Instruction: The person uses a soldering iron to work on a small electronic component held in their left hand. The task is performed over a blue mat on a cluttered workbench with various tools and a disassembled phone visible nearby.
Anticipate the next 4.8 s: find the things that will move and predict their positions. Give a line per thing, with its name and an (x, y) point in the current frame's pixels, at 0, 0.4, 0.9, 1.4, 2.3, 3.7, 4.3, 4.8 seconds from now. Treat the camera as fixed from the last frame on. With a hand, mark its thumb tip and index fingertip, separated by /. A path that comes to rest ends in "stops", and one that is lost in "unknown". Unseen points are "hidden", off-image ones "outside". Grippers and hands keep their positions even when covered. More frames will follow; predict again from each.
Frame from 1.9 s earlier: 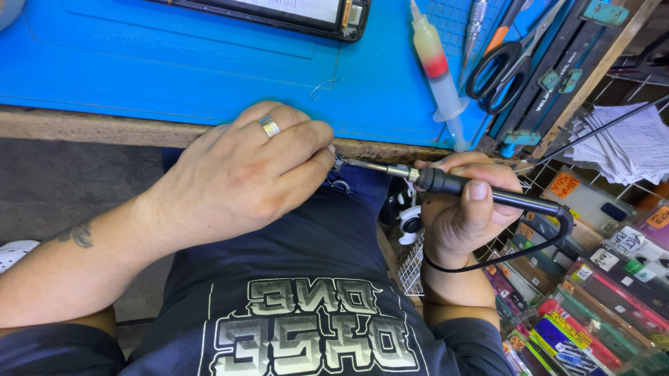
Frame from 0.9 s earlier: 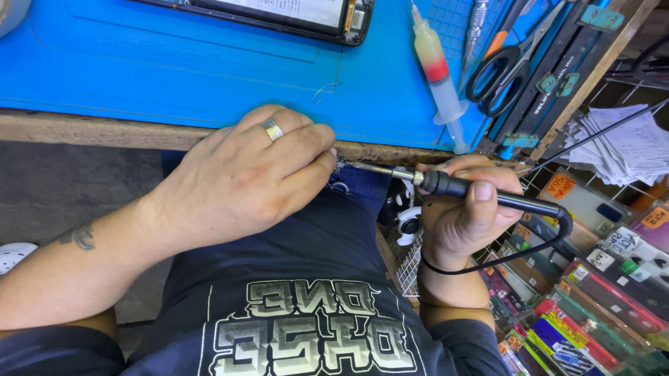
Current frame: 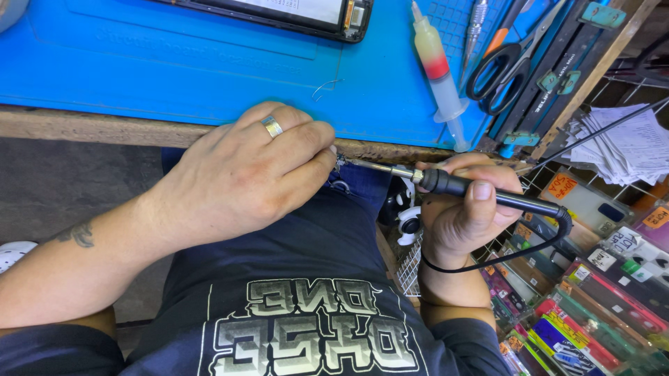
black soldering iron: (447, 184) (446, 184) (445, 184) (448, 186) (447, 188) (523, 213) (582, 235) (524, 193)
right hand: (482, 187)/(470, 175) (480, 186)/(470, 175) (481, 187)/(470, 176) (483, 190)/(468, 178) (482, 191)/(468, 179) (567, 243)/(544, 213) (520, 245)/(564, 255) (498, 205)/(532, 187)

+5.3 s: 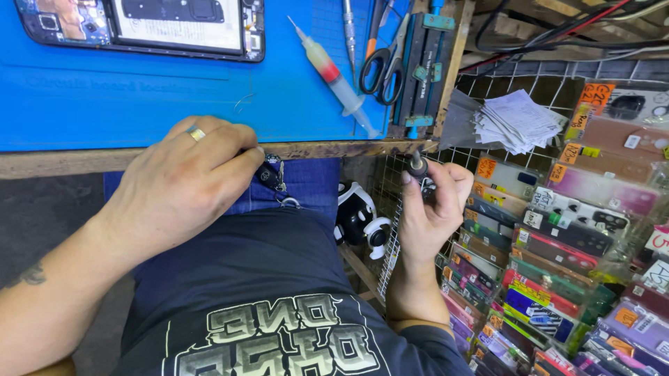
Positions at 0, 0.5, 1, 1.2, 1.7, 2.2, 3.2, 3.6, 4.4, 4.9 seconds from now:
black soldering iron: (420, 173) (448, 171) (419, 188) (443, 186) (434, 158) (382, 162) (371, 171) stops
right hand: (405, 175)/(421, 166) (436, 179)/(439, 154) (430, 193)/(446, 183) (454, 197)/(486, 203) (453, 160)/(486, 160) (396, 168)/(417, 152) (386, 178)/(416, 162) unknown

